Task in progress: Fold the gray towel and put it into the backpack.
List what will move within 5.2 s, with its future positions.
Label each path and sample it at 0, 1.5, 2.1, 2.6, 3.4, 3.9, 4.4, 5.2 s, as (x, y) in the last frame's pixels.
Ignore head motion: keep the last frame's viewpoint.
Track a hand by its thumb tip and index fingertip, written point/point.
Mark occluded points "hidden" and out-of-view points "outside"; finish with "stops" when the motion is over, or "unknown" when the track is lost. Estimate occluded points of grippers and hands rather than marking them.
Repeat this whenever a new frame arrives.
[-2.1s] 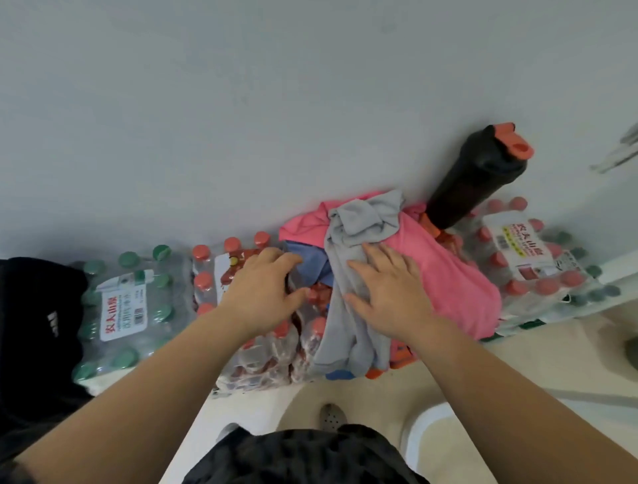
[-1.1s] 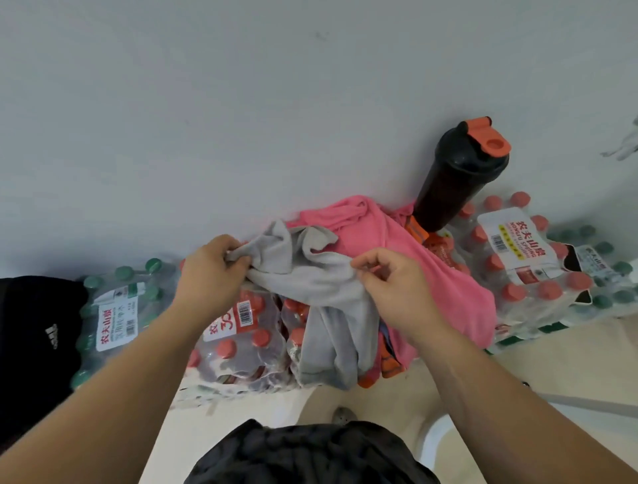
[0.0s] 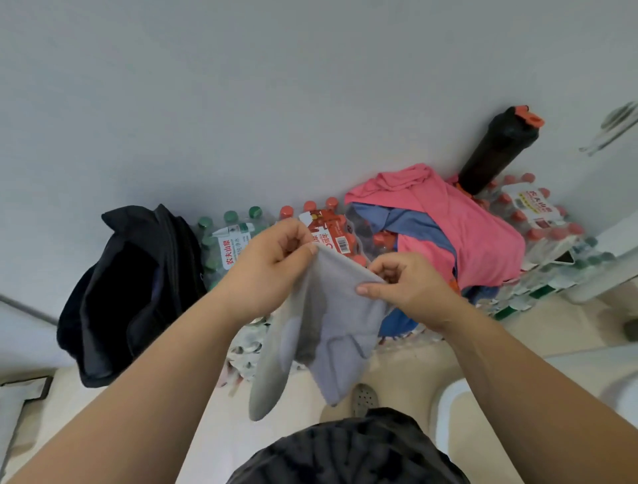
gray towel: (324, 324) (385, 202) (382, 223) (379, 222) (392, 222) (377, 218) (380, 223) (373, 206)
left hand: (314, 244)/(309, 255) (291, 156)/(283, 149) (381, 238)/(349, 218) (400, 281)/(395, 253) (390, 280)/(387, 271) (312, 252)/(308, 256) (274, 251)/(264, 234) (303, 246)/(307, 237)
right hand: (356, 290)/(365, 287) (459, 133)/(458, 125) (420, 212)/(421, 187) (452, 227)/(461, 225) (485, 234)/(478, 234) (382, 242)/(374, 225) (318, 263)/(306, 243) (292, 219)/(294, 222)

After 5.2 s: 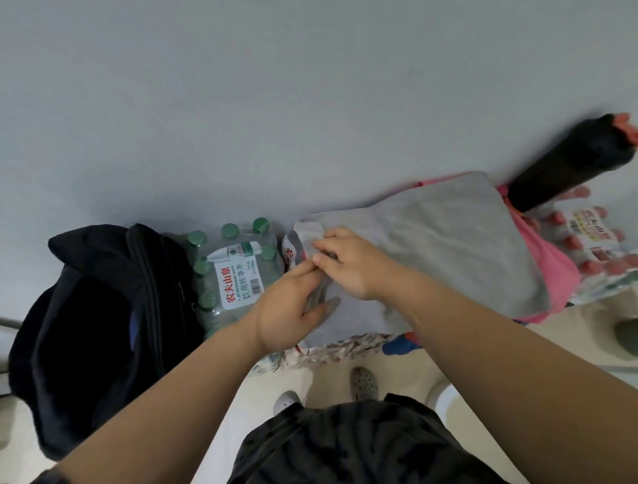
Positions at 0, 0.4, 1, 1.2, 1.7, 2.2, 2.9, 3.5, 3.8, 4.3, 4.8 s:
gray towel: (429, 250) (436, 259) (407, 238) (402, 237) (427, 267) (458, 244) (467, 246) (448, 223) (453, 228) (467, 242) (381, 248)
left hand: (334, 302)/(335, 279) (309, 276)/(308, 277) (264, 314)/(270, 302) (254, 327)/(254, 327) (356, 284)/(354, 287) (489, 284)/(488, 272) (508, 288)/(497, 274) (399, 306)/(386, 321) (393, 310)/(394, 318) (407, 308)/(400, 308) (290, 331)/(310, 321)
right hand: (316, 254)/(315, 252) (334, 232)/(341, 223) (299, 203)/(302, 207) (277, 209)/(276, 211) (356, 188)/(364, 189) (455, 191)/(449, 187) (480, 216)/(470, 193) (367, 251)/(351, 238) (365, 244)/(359, 220) (364, 248)/(365, 228) (270, 254)/(278, 218)

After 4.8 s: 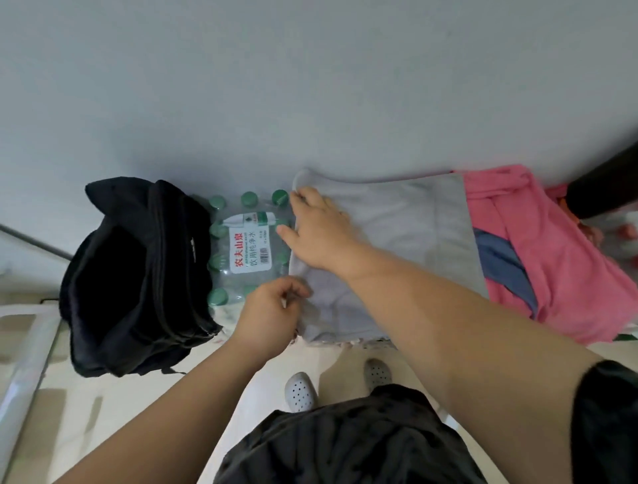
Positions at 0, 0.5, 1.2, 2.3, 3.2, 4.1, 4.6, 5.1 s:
gray towel: (394, 234) (310, 240) (306, 249) (317, 254) (328, 249) (317, 290) (321, 290) (322, 298)
left hand: (287, 303)/(307, 297) (215, 319)/(222, 301) (366, 301)/(341, 316) (392, 307)/(389, 309) (339, 275)/(334, 279) (277, 314)/(269, 289) (248, 252)/(255, 250) (255, 272)/(247, 265)
right hand: (279, 225)/(294, 191) (215, 258)/(217, 219) (349, 247)/(340, 221) (373, 218)/(364, 203) (356, 261)/(348, 226) (364, 308)/(365, 279) (378, 253)/(383, 243) (419, 264)/(421, 259)

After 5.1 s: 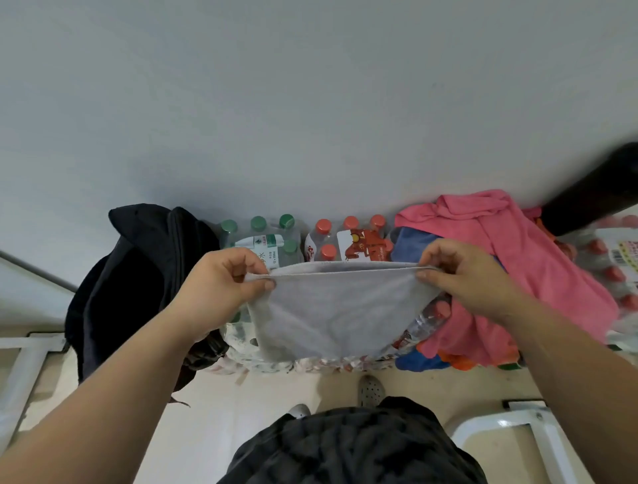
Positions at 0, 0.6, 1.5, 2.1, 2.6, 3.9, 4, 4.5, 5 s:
gray towel: (334, 309) (331, 345) (324, 275) (324, 259) (319, 272) (312, 273) (309, 274) (307, 274) (310, 271)
left hand: (272, 287)/(266, 280) (240, 328)/(255, 302) (243, 216)/(246, 219) (250, 220)/(251, 217) (243, 307)/(249, 311) (298, 284)/(275, 246) (290, 281)/(271, 249) (278, 291)/(272, 258) (278, 270)/(268, 238)
right hand: (419, 276)/(421, 271) (447, 353)/(419, 325) (383, 216)/(386, 211) (391, 218)/(391, 211) (402, 303)/(399, 296) (324, 277)/(334, 238) (320, 272)/(332, 235) (306, 286)/(315, 247) (310, 278)/(318, 244)

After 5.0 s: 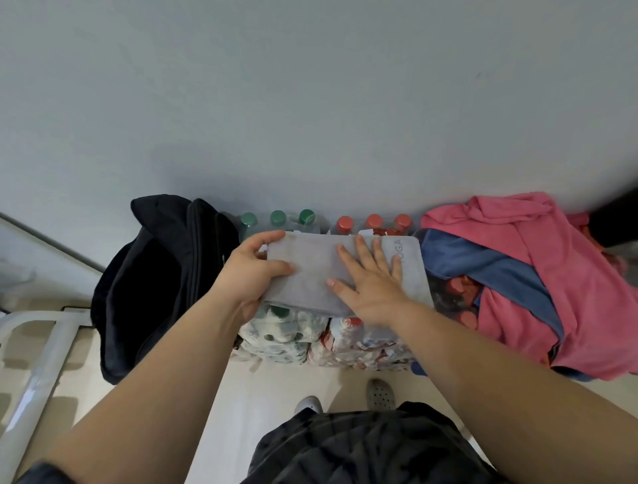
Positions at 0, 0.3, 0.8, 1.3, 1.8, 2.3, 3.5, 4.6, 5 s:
gray towel: (329, 271) (373, 272) (399, 260) (396, 269) (393, 267) (383, 278) (377, 268) (393, 258) (400, 258)
left hand: (295, 269)/(287, 236) (364, 261)/(360, 216) (422, 271)/(421, 242) (433, 281)/(410, 242) (432, 279)/(403, 250) (363, 298)/(343, 266) (361, 253)/(356, 238) (393, 239)/(376, 208) (398, 247)/(383, 218)
right hand: (328, 279)/(338, 243) (396, 265)/(393, 256) (427, 265)/(408, 260) (429, 278)/(421, 281) (421, 259)/(409, 243) (404, 273)/(392, 251) (390, 264)/(390, 235) (399, 302)/(397, 254) (407, 268)/(400, 237)

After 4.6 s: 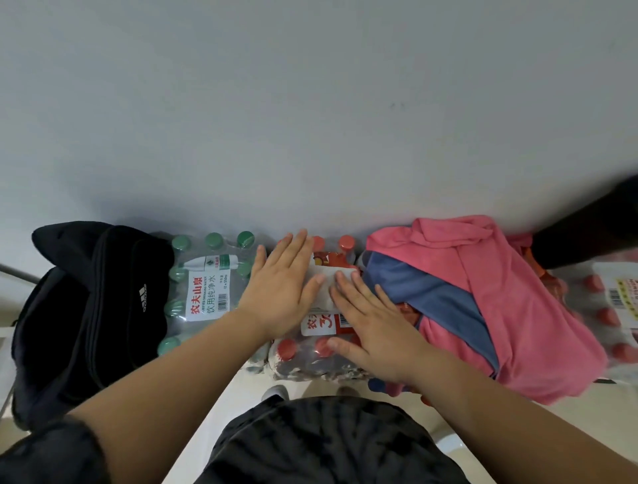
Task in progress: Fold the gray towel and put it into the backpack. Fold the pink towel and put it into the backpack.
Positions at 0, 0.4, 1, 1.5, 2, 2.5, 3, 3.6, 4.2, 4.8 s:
gray towel: (324, 289) (335, 287) (314, 321) (98, 355) (47, 321) (58, 325) (137, 291) (143, 294) (44, 308) hidden
black backpack: (90, 319) (90, 319) (90, 319) (90, 319) (90, 319) (103, 320) (100, 318) (105, 316) (114, 316) (114, 316)
left hand: (321, 272)/(310, 234) (332, 275)/(321, 242) (316, 332)/(320, 276) (106, 352)/(108, 299) (44, 320)/(33, 273) (45, 326)/(55, 291) (127, 292)/(133, 274) (142, 301)/(149, 274) (49, 303)/(47, 278) (401, 312)/(396, 271)
right hand: (327, 338)/(331, 283) (339, 299)/(336, 264) (331, 311)/(324, 283) (194, 268)/(197, 245) (59, 349)/(40, 293) (87, 359)/(154, 298) (82, 356)/(136, 298) (87, 349)/(131, 301) (135, 360)/(115, 306) (449, 314)/(451, 282)

